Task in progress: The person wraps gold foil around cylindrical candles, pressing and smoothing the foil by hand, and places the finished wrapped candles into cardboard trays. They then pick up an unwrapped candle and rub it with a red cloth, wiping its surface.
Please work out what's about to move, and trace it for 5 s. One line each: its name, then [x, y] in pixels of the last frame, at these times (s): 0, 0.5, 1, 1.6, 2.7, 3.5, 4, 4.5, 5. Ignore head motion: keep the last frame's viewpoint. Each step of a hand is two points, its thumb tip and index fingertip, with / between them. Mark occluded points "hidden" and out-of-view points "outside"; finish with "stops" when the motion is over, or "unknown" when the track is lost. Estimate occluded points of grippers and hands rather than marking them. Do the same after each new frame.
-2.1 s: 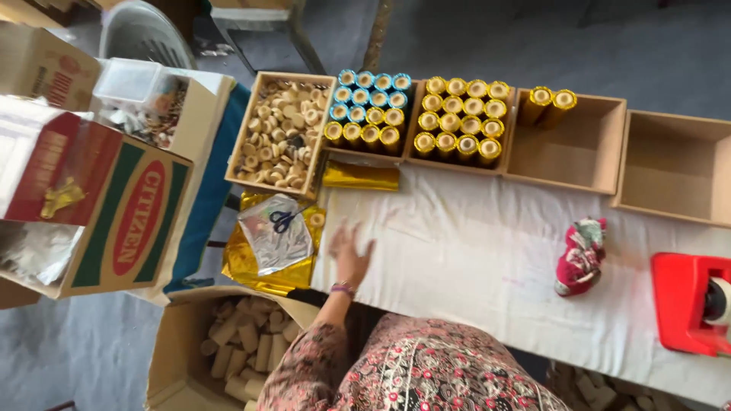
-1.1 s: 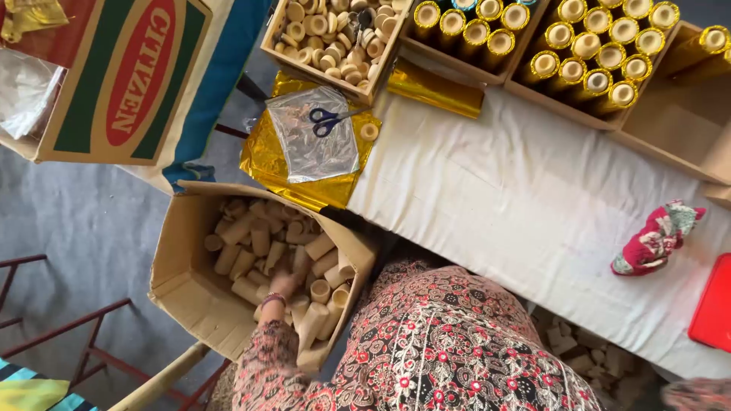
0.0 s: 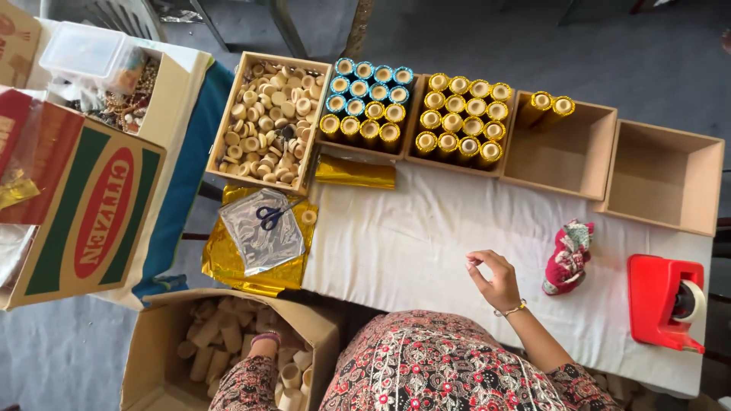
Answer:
red patterned cloth: [568, 258] [568, 258] [568, 258] [568, 258] [476, 268] [511, 299] [537, 297] [536, 274] [518, 276]
cream cylindrical candle: hidden hidden [220, 314] [272, 161] [466, 249] [502, 276] [529, 274] [526, 252] [512, 236]
cream cylindrical candle: hidden hidden [232, 300] [299, 143] stops
left hand: [295, 307]/[289, 297] [291, 309]/[291, 309] [228, 314]/[224, 286] [292, 154]/[264, 143] [472, 267]/[466, 222] [374, 311]/[371, 264] outside/[582, 409] outside [489, 221]/[492, 221]
right hand: [467, 265]/[468, 258] [461, 262]/[461, 257] [486, 258]/[488, 253] [542, 264]/[563, 248] [495, 227]/[485, 230] [542, 259]/[536, 268] [573, 256]/[565, 265] [568, 234]/[560, 243] [543, 231]/[537, 241]

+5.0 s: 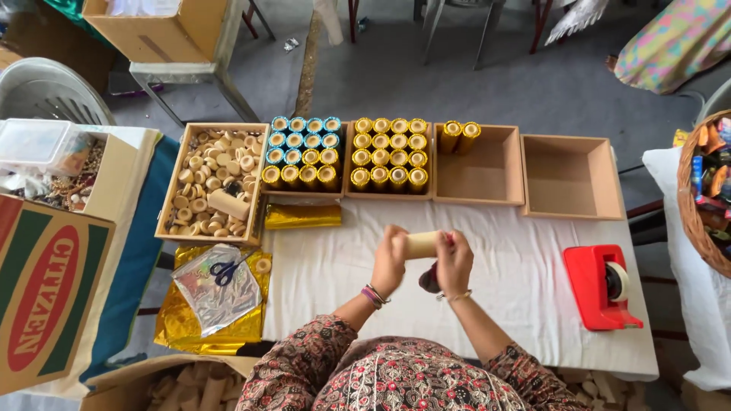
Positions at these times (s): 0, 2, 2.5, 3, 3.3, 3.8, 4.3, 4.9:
red patterned cloth: [431, 277] [429, 275] [425, 267] [429, 267] [412, 261] [422, 259] [417, 244] [413, 248]
cream cylindrical candle: [421, 244] [412, 267] [406, 261] [412, 250] [390, 242] [387, 241] [392, 251] [399, 250]
right hand: [439, 233]/[441, 244] [421, 235]/[427, 248] [419, 229]/[422, 241] [421, 219]/[428, 230] [398, 211]/[404, 227] [402, 245]/[404, 233] [413, 219]/[411, 216] [409, 212]/[400, 214]

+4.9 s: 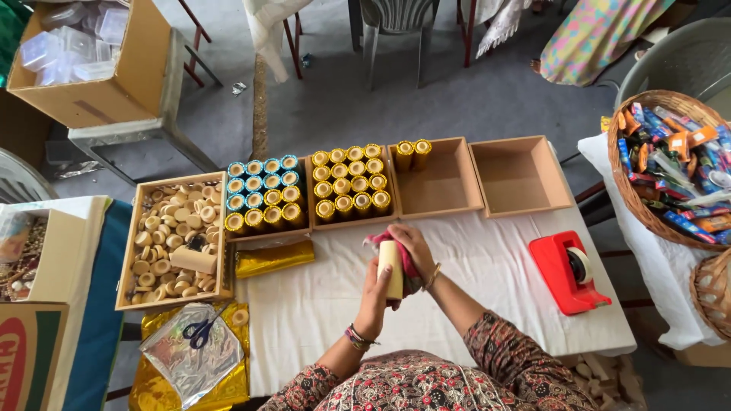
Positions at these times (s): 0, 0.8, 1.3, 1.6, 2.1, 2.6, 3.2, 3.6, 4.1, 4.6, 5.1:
red patterned cloth: [404, 265] [408, 279] [417, 277] [417, 267] [418, 275] [416, 271] [393, 281] [369, 273] [392, 289] [414, 296] [392, 260]
cream cylindrical candle: [391, 269] [394, 279] [397, 284] [400, 268] [398, 277] [398, 273] [371, 257] [362, 266] [371, 264] [388, 266] [407, 269]
left hand: [384, 267]/[391, 260] [404, 292]/[381, 250] [404, 288]/[385, 246] [411, 282]/[393, 244] [407, 289]/[398, 250] [396, 271]/[396, 246] [373, 249]/[361, 240] [357, 243]/[361, 255] [365, 250]/[365, 245] [371, 256]/[377, 255] [414, 292]/[420, 286]
right hand: [393, 231]/[385, 234] [381, 253]/[400, 256] [390, 250]/[406, 255] [399, 237]/[418, 245] [398, 243]/[410, 251] [405, 235]/[403, 247] [384, 244]/[375, 228] [366, 297]/[362, 245] [376, 294]/[371, 243] [396, 290]/[380, 245] [416, 241]/[395, 253]

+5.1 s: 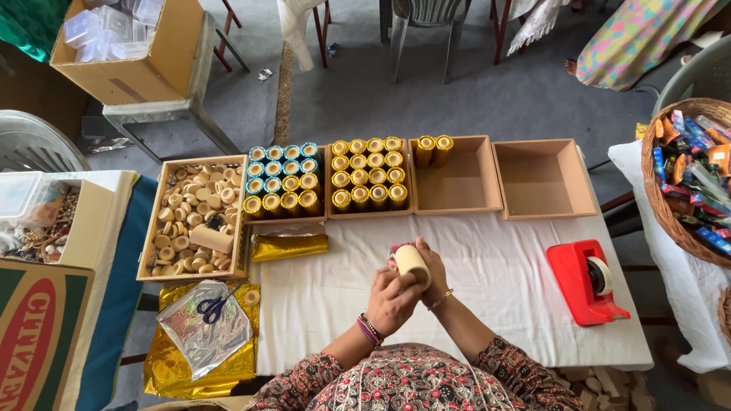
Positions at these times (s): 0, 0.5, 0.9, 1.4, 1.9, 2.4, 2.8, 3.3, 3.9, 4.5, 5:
red patterned cloth: [396, 256] [417, 271] [413, 301] [391, 289] [398, 283] [392, 283] [404, 282] [400, 285] [392, 286] [388, 290] [381, 295]
cream cylindrical candle: [411, 266] [393, 286] [383, 303] [368, 268] [376, 261] [366, 258] [378, 270] [372, 272] [375, 264] [370, 276] [365, 281]
left hand: [416, 289]/[423, 283] [394, 269]/[369, 238] [387, 281]/[386, 257] [359, 266]/[355, 263] [361, 260]/[364, 257] [354, 257]/[352, 248] [376, 283]/[370, 267] [367, 283]/[358, 270] [358, 265]/[362, 259] [353, 261]/[365, 269] [345, 263]/[361, 277]
right hand: [422, 238]/[400, 249] [430, 252]/[408, 238] [397, 283]/[396, 278] [380, 275]/[388, 271] [390, 264]/[395, 260] [387, 262]/[391, 263] [402, 254]/[399, 258] [389, 263]/[391, 259] [389, 273]/[394, 265] [380, 287]/[390, 277] [371, 294]/[383, 286]

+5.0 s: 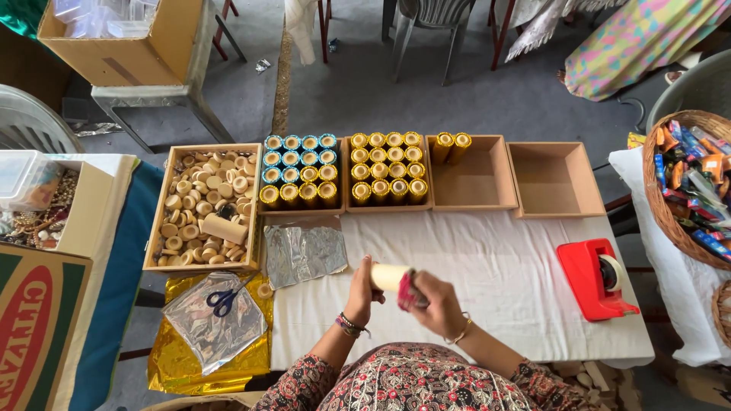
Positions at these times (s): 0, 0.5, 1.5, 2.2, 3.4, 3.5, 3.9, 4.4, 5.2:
red patterned cloth: [410, 292] [416, 279] [413, 279] [428, 280] [427, 280] [421, 281] [427, 282] [419, 275] [423, 273]
cream cylindrical candle: [391, 277] [395, 269] [395, 270] [411, 263] [402, 264] [402, 268] [404, 265] [396, 258] [404, 255]
left hand: [368, 259]/[382, 274] [373, 255]/[385, 270] [375, 260]/[383, 263] [416, 270]/[404, 255] [396, 271]/[388, 259] [382, 258]/[388, 263] [394, 262]/[390, 252] [378, 240]/[383, 251] [409, 268]/[396, 249]
right hand: [401, 291]/[412, 283] [406, 280]/[416, 270] [405, 282]/[416, 269] [425, 255]/[426, 254] [415, 273]/[423, 263] [411, 279]/[420, 267] [418, 258]/[417, 251] [410, 265]/[416, 256] [418, 252]/[420, 247]

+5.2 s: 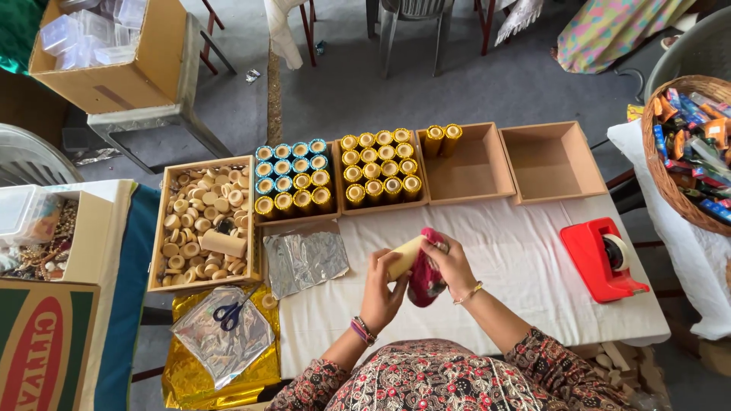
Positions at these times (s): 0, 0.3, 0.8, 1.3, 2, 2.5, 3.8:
cream cylindrical candle: [404, 257] [394, 269] [401, 259] [399, 265] [397, 266] [406, 260] [407, 277]
left hand: [410, 269]/[395, 252] [374, 254]/[388, 264] [391, 259]/[394, 258] [390, 267]/[393, 266] [388, 266]/[391, 262] [403, 270]/[394, 263] [413, 293]/[418, 260]
right hand: [418, 252]/[420, 246] [404, 283]/[416, 267] [416, 267]/[426, 258] [416, 269]/[421, 255] [413, 269]/[419, 259] [423, 257]/[426, 256] [414, 271]/[418, 259]

